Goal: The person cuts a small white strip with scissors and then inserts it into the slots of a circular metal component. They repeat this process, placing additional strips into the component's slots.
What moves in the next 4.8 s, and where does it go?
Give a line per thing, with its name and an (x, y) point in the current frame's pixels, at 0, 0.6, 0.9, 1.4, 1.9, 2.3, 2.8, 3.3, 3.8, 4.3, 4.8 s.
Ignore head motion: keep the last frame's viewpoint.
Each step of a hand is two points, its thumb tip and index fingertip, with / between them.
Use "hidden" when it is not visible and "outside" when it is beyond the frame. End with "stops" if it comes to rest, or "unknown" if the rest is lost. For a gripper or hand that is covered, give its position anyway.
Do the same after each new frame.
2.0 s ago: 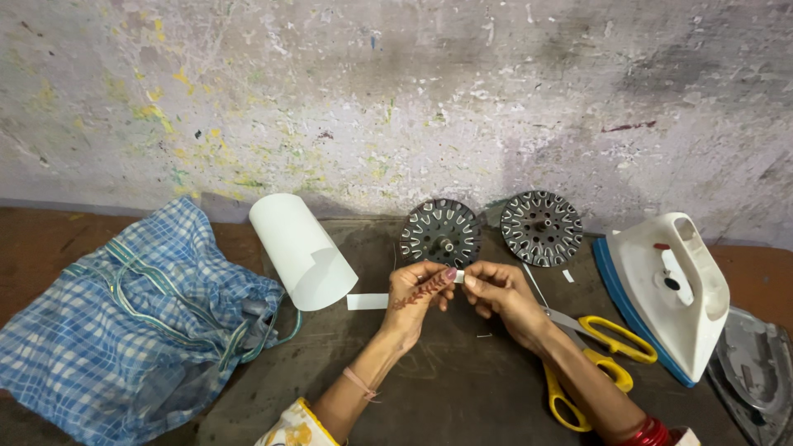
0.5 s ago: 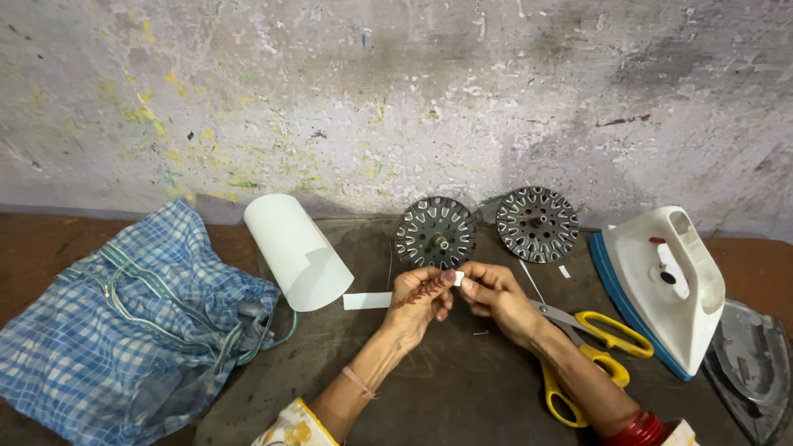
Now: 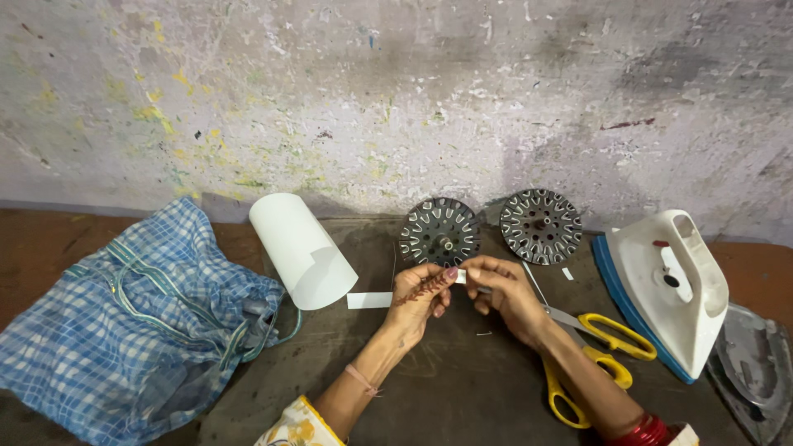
small white paper strip: (461, 276) (460, 270) (459, 274) (454, 290) (453, 292) (452, 294) (452, 296) (452, 286) (452, 291) (459, 279) (472, 211)
left hand: (452, 271)/(452, 281) (454, 276)/(456, 274) (454, 275)/(456, 275) (452, 290)/(448, 284) (448, 312)/(443, 305) (446, 316)/(444, 314) (453, 293)/(445, 285) (444, 280)/(449, 281) (449, 286)/(449, 281) (443, 276)/(445, 271) (420, 185)/(416, 185)
right hand: (472, 271)/(464, 273) (470, 271)/(467, 275) (466, 276)/(464, 277) (461, 294)/(460, 285) (459, 312)/(459, 305) (468, 318)/(460, 311) (464, 300)/(463, 293) (462, 294)/(467, 288) (456, 302)/(456, 279) (466, 286)/(469, 273) (477, 216)/(480, 216)

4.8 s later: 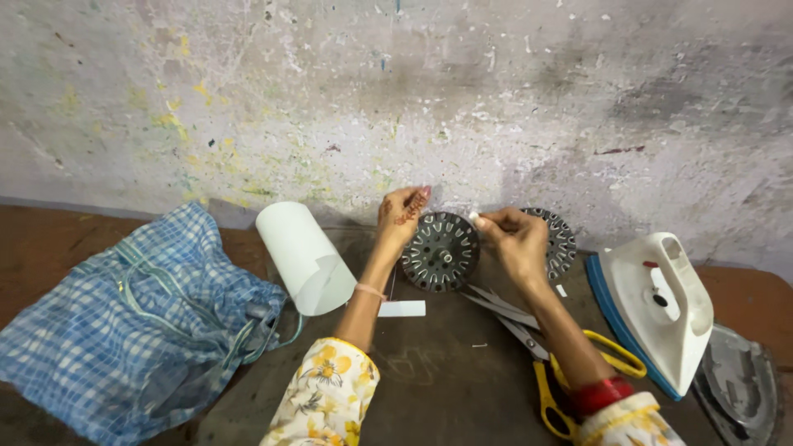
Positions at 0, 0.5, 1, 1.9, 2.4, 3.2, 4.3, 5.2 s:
left hand: (426, 192)/(422, 192) (443, 201)/(453, 214) (454, 213)/(458, 219) (462, 216)/(463, 224) (463, 217)/(463, 224) (454, 214)/(458, 220) (455, 215)/(458, 222) (458, 220)/(463, 219)
right hand: (478, 221)/(481, 222) (466, 228)/(468, 228) (468, 226)/(469, 226) (474, 224)/(482, 231) (472, 225)/(479, 233) (463, 228)/(471, 223) (466, 228)/(467, 222) (473, 230)/(473, 224)

